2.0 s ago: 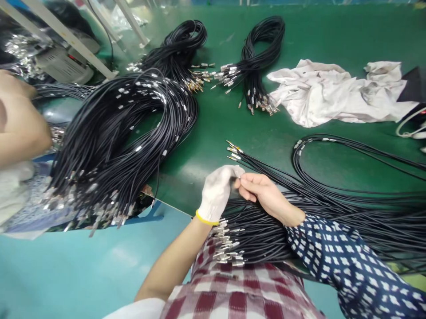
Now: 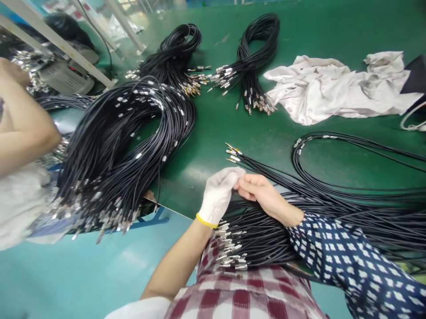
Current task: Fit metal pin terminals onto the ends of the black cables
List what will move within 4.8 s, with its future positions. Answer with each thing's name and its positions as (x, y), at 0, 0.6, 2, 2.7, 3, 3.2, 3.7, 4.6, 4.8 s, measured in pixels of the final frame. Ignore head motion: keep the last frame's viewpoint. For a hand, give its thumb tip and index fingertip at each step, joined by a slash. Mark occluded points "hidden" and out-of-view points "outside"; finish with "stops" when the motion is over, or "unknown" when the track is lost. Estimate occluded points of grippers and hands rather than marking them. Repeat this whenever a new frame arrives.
black cable with metal plug: hidden hidden hidden (240, 161) (241, 165) (235, 175) (226, 184) stops
left hand: (236, 173)/(241, 172) (225, 168)/(237, 171) (228, 170)/(238, 172) (241, 197)/(243, 188) (243, 201)/(242, 208) (229, 199)/(229, 208) (217, 179)/(220, 189) (221, 178)/(223, 189) (223, 178)/(222, 190)
right hand: (236, 179)/(236, 190) (236, 182)/(235, 194) (235, 183)/(238, 184) (251, 172)/(250, 167) (248, 170)/(249, 169) (247, 174)/(248, 178) (228, 186)/(229, 195) (224, 186)/(227, 197) (221, 184)/(227, 197)

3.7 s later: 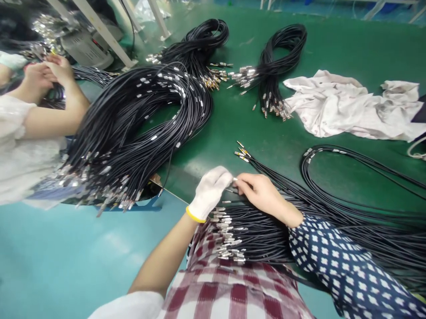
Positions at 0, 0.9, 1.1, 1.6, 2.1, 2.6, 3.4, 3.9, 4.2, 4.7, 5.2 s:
black cable with metal plug: (236, 180) (235, 182) (235, 180) (239, 175) (231, 190) hidden hidden hidden hidden hidden hidden
black cable with metal plug: hidden hidden hidden hidden (242, 157) (240, 168) (231, 176) (225, 177) stops
left hand: (229, 173)/(230, 183) (234, 173)/(234, 184) (236, 172)/(233, 184) (240, 169)/(234, 181) (228, 164)/(231, 175) (229, 173)/(235, 181) (225, 172)/(228, 183) (221, 168)/(223, 178) (222, 171)/(223, 181) stops
right hand: (238, 181)/(237, 191) (235, 180)/(236, 192) (234, 178)/(237, 192) (238, 176)/(240, 190) (232, 195)/(231, 193) (256, 175)/(259, 180) (235, 182)/(237, 184) (228, 178)/(229, 185) stops

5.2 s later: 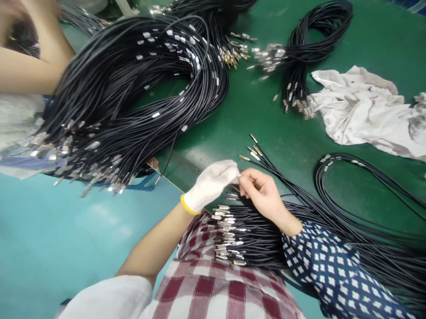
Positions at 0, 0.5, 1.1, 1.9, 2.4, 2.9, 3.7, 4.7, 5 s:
black cable with metal plug: (240, 175) (243, 175) (243, 174) (241, 173) (242, 174) (241, 176) (244, 175) (234, 168) (234, 167)
left hand: (235, 168)/(236, 174) (242, 169)/(235, 180) (243, 169)/(233, 182) (243, 170)/(231, 183) (244, 169)/(232, 181) (243, 170)/(229, 182) (245, 171)/(230, 182) (256, 128)/(267, 148) (252, 122)/(270, 144)

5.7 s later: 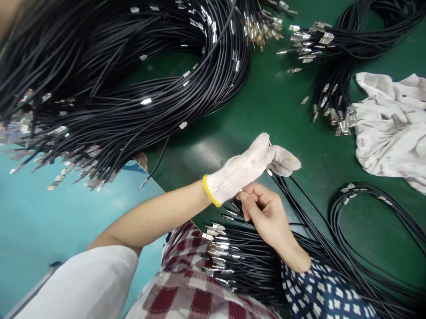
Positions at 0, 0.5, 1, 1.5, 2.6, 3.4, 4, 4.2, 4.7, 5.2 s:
black cable with metal plug: (240, 192) (240, 192) (241, 192) (225, 238) hidden hidden hidden hidden hidden hidden
black cable with metal plug: hidden hidden hidden hidden (248, 223) (240, 216) (243, 224) (245, 225) (237, 220) (237, 215)
left hand: (271, 132)/(298, 168) (273, 134)/(294, 173) (267, 121)/(292, 163) (261, 149)/(264, 165) (237, 208)/(233, 224) (232, 209)/(238, 204) (233, 219)/(236, 223) (225, 210)/(234, 210) (227, 208)/(228, 216) (228, 201)/(230, 209)
right hand: (239, 191)/(244, 206) (239, 191)/(246, 206) (241, 196)/(238, 202) (221, 260)/(220, 237) (271, 235)/(266, 228) (245, 219)/(244, 233) (247, 225)/(242, 237) (250, 226)/(243, 239) (238, 220)/(235, 231) (239, 219)/(236, 227)

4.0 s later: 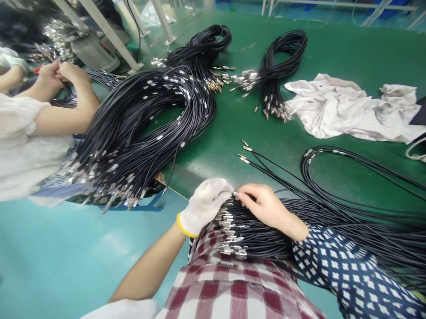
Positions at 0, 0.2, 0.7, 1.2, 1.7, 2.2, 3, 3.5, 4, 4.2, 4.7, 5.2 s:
black cable with metal plug: (236, 194) (237, 193) (231, 192) (231, 190) (230, 190) (231, 185) (231, 184) (232, 182) (232, 182) (235, 180) (239, 187) hidden
left hand: (228, 192)/(232, 196) (220, 187)/(227, 186) (222, 186)/(226, 193) (222, 183)/(226, 189) (225, 182)/(229, 190) (227, 176)/(231, 179) (231, 179)/(245, 174) (231, 179)/(243, 173) (231, 175)/(242, 171) (230, 173)/(241, 174) (240, 182)/(243, 179) (237, 188)/(239, 194)
right hand: (239, 193)/(239, 204) (240, 192)/(239, 204) (232, 191)/(232, 202) (232, 190)/(234, 200) (229, 189)/(233, 201) (231, 186)/(234, 198) (231, 185)/(231, 194) (232, 184)/(233, 194) (232, 186)/(228, 191) (234, 184)/(233, 189) (232, 187)/(236, 196) (266, 170)/(269, 174)

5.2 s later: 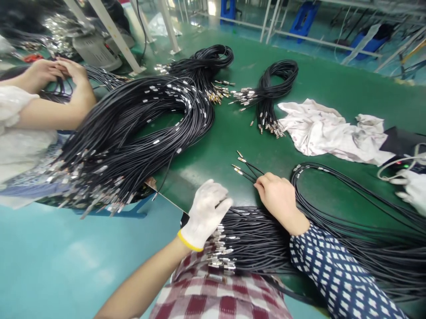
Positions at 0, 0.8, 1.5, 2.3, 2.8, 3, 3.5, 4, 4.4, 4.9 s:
black cable with metal plug: (240, 173) (230, 193) (228, 193) (229, 192) (229, 192) (229, 191) hidden hidden hidden hidden
black cable with metal plug: (239, 168) (239, 168) (239, 168) (239, 168) (239, 168) (239, 168) (240, 168) (235, 175) (229, 189) (226, 190)
left hand: (230, 198)/(232, 205) (222, 188)/(226, 195) (226, 190)/(226, 200) (229, 186)/(221, 199) (229, 185)/(224, 198) (228, 184)/(225, 196) (225, 187)/(227, 188) (221, 174)/(224, 172) (222, 181)/(224, 187) (223, 180)/(227, 183)
right hand: (258, 182)/(261, 186) (229, 195)/(229, 204) (228, 194)/(231, 205) (228, 193)/(231, 206) (229, 192)/(230, 205) (229, 191)/(229, 204) (250, 179)/(252, 178) (252, 183)/(251, 186) (235, 190)/(233, 191) (225, 190)/(228, 202)

